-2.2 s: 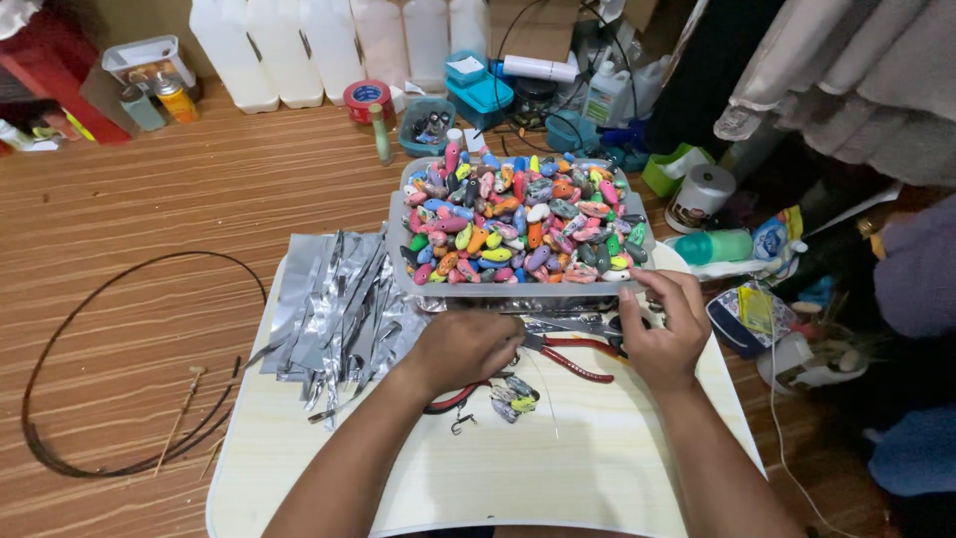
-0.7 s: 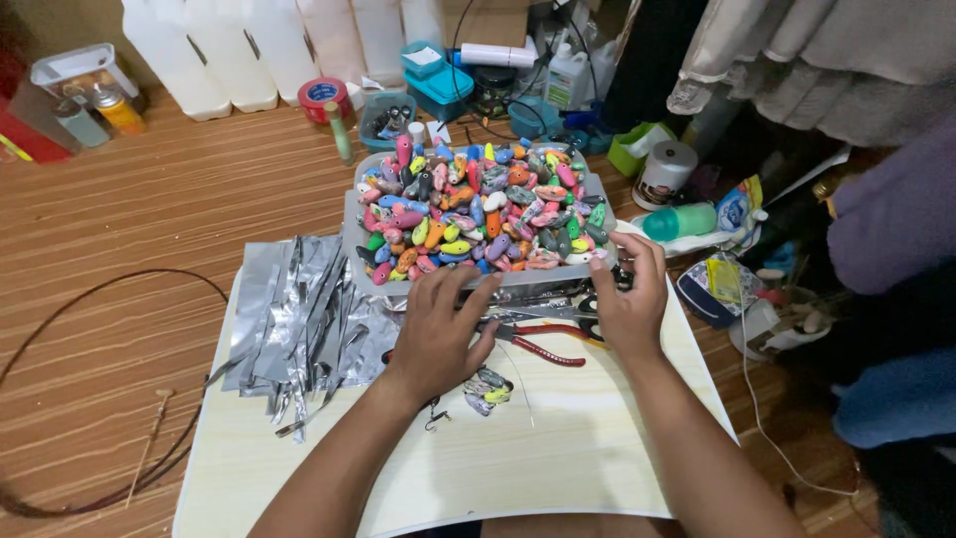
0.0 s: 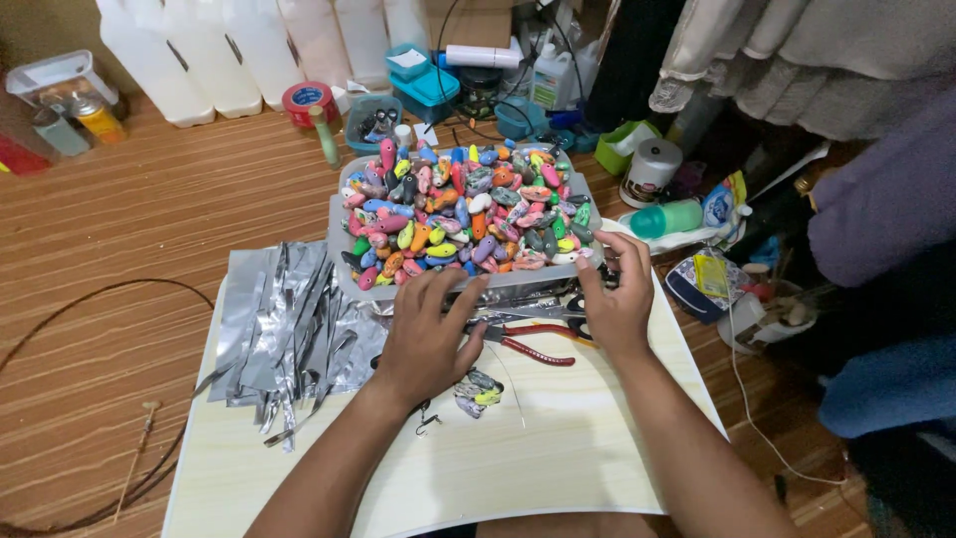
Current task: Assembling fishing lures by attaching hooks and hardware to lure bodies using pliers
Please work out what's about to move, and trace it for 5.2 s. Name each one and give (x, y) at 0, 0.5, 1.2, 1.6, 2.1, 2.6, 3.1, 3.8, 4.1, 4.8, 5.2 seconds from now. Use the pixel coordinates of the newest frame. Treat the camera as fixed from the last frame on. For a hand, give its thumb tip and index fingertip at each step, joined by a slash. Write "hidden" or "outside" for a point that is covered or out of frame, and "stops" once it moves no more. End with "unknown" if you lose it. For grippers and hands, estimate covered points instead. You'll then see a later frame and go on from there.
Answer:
yellow patterned lure body: (541, 158) (541, 158) (541, 158) (541, 158) (541, 158) (541, 158) (541, 158) (546, 163) (565, 179) (514, 334) (501, 365)
right hand: (580, 259)/(597, 233) (578, 258)/(594, 232) (579, 258)/(596, 234) (581, 259)/(598, 234) (561, 268)/(576, 242) (528, 288)/(529, 263) (570, 179)/(569, 162) (554, 163)/(552, 147) (577, 167)/(576, 152) (520, 348)/(516, 327) (514, 372)/(497, 362)

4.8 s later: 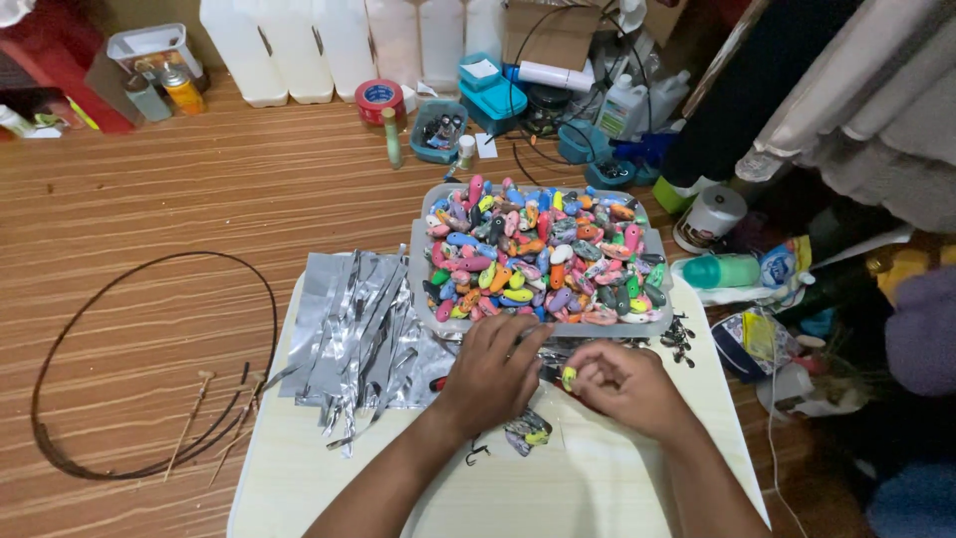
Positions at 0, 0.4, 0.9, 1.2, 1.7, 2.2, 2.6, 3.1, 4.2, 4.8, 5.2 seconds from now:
yellow patterned lure body: (569, 377) (552, 403) stops
left hand: (539, 355)/(552, 323) (539, 360)/(548, 325) (535, 353)/(554, 323) (532, 352)/(550, 324) (528, 343)/(547, 328) (528, 347)/(547, 328) (530, 351)/(547, 335) (532, 351)/(544, 340) stops
right hand: (573, 391)/(572, 370) (564, 413)/(548, 400) (575, 402)/(557, 394) (581, 276)/(576, 259) (600, 261)/(598, 242) (642, 290)/(642, 280) (650, 289)/(650, 279) (630, 296)/(633, 286) (637, 302)/(642, 287) (639, 301)/(644, 286) (652, 284)/(657, 269)

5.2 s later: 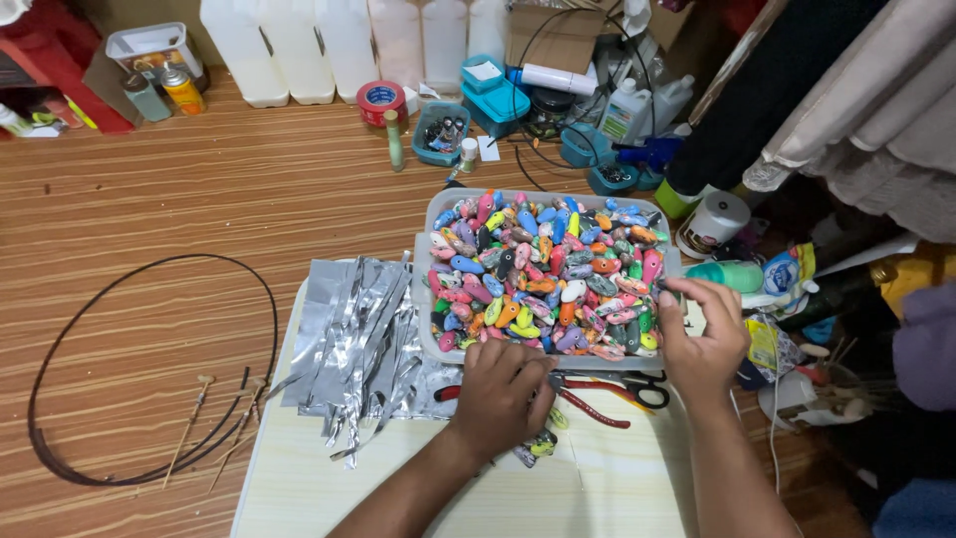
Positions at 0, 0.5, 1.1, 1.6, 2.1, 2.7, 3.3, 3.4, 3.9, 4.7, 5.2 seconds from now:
blue lure body: (603, 221) (603, 221) (608, 197) (604, 271) (627, 270) (598, 283) hidden hidden hidden hidden hidden
orange lure body: hidden hidden hidden hidden hidden (543, 273) (543, 273) (543, 273) (550, 270) (596, 249) (636, 230)
right hand: (665, 300)/(670, 285) (621, 203)/(624, 190) (627, 205)/(620, 179) (620, 284)/(643, 227) (642, 277)/(657, 239) (610, 287)/(599, 282) (572, 290)/(571, 275) (578, 285)/(575, 270) (551, 279)/(551, 260) (600, 259)/(604, 241) (640, 238)/(644, 219)

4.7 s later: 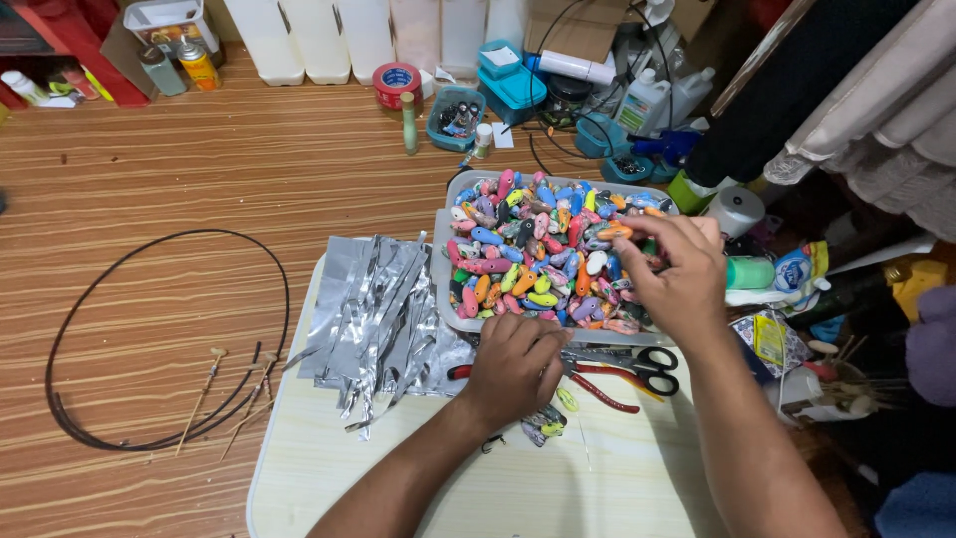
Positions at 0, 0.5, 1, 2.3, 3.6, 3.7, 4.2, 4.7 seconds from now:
orange lure body: (615, 232) (656, 215) hidden hidden hidden hidden hidden hidden
gray-pink patterned lure body: hidden hidden hidden (536, 245) (581, 231) (577, 233) hidden hidden
right hand: (619, 243)/(624, 224) (659, 224)/(665, 204) (631, 227)/(637, 204) (546, 253)/(539, 240) (607, 229)/(591, 228) (594, 238)/(581, 233) (550, 252)/(547, 248) (539, 260)/(539, 251)

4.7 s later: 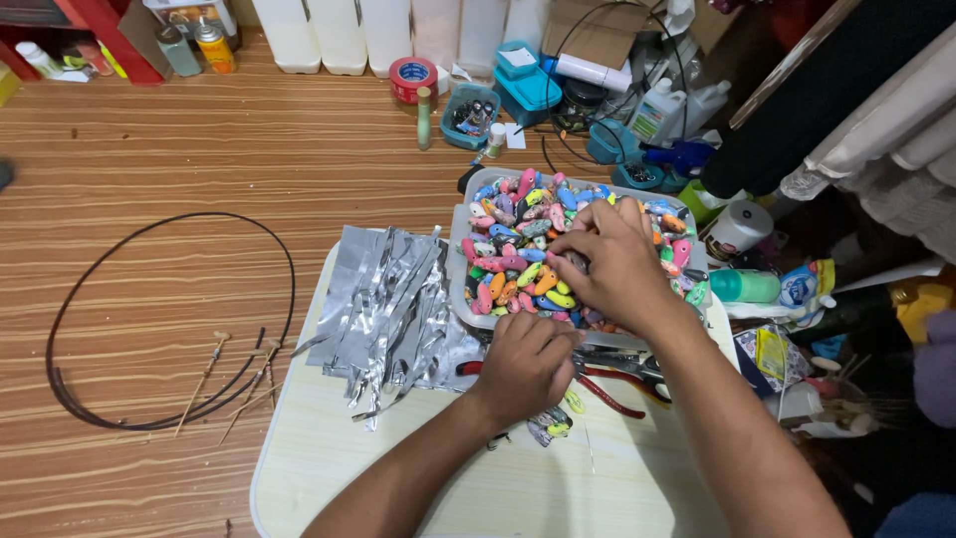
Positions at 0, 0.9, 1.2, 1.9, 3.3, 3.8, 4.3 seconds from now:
tangled bunch of green, orange, blue and pink lures: hidden (561, 249) (567, 246) (614, 320) (594, 341) (603, 336) (608, 328)
left hand: (571, 343)/(582, 337) (568, 344)/(583, 336) (575, 347)/(584, 332) (583, 353)/(577, 332) (582, 343)/(590, 325) (561, 329)/(582, 320) (538, 328)/(544, 304)
right hand: (557, 262)/(557, 253) (570, 256)/(567, 243) (576, 251)/(577, 240) (627, 323)/(633, 318) (595, 353)/(599, 348) (614, 349)/(626, 341) (642, 341)/(663, 318)

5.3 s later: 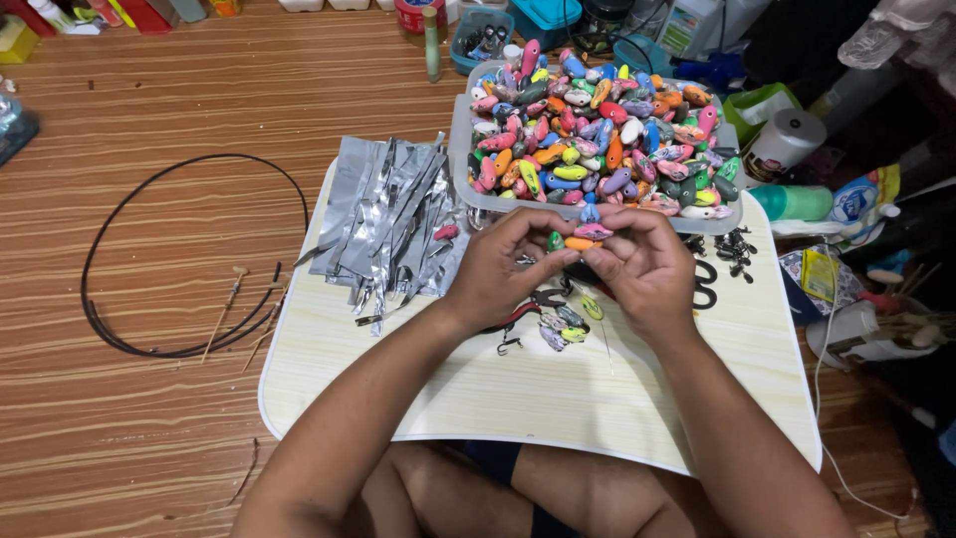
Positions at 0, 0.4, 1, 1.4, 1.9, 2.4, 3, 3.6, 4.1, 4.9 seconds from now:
tangled bunch of green, orange, blue and pink lures: (581, 232) (585, 232) (574, 246) (577, 261) (571, 265) (567, 263) (580, 250) (585, 254) (580, 257) (576, 254)
left hand: (571, 255)/(565, 225) (552, 234)/(564, 225) (556, 236)/(560, 224) (557, 251)/(562, 242) (555, 252)/(568, 247) (556, 250)/(566, 241) (557, 242)/(570, 225) (567, 262)/(576, 245) (557, 247)/(576, 247) (561, 257)/(565, 251)
right hand: (592, 251)/(611, 219) (625, 224)/(631, 212) (575, 258)/(595, 255) (585, 271)/(600, 245) (576, 277)/(580, 242) (573, 273)/(588, 246) (605, 249)/(630, 213) (588, 255)/(595, 230) (584, 264)/(584, 237) (591, 264)/(589, 238)

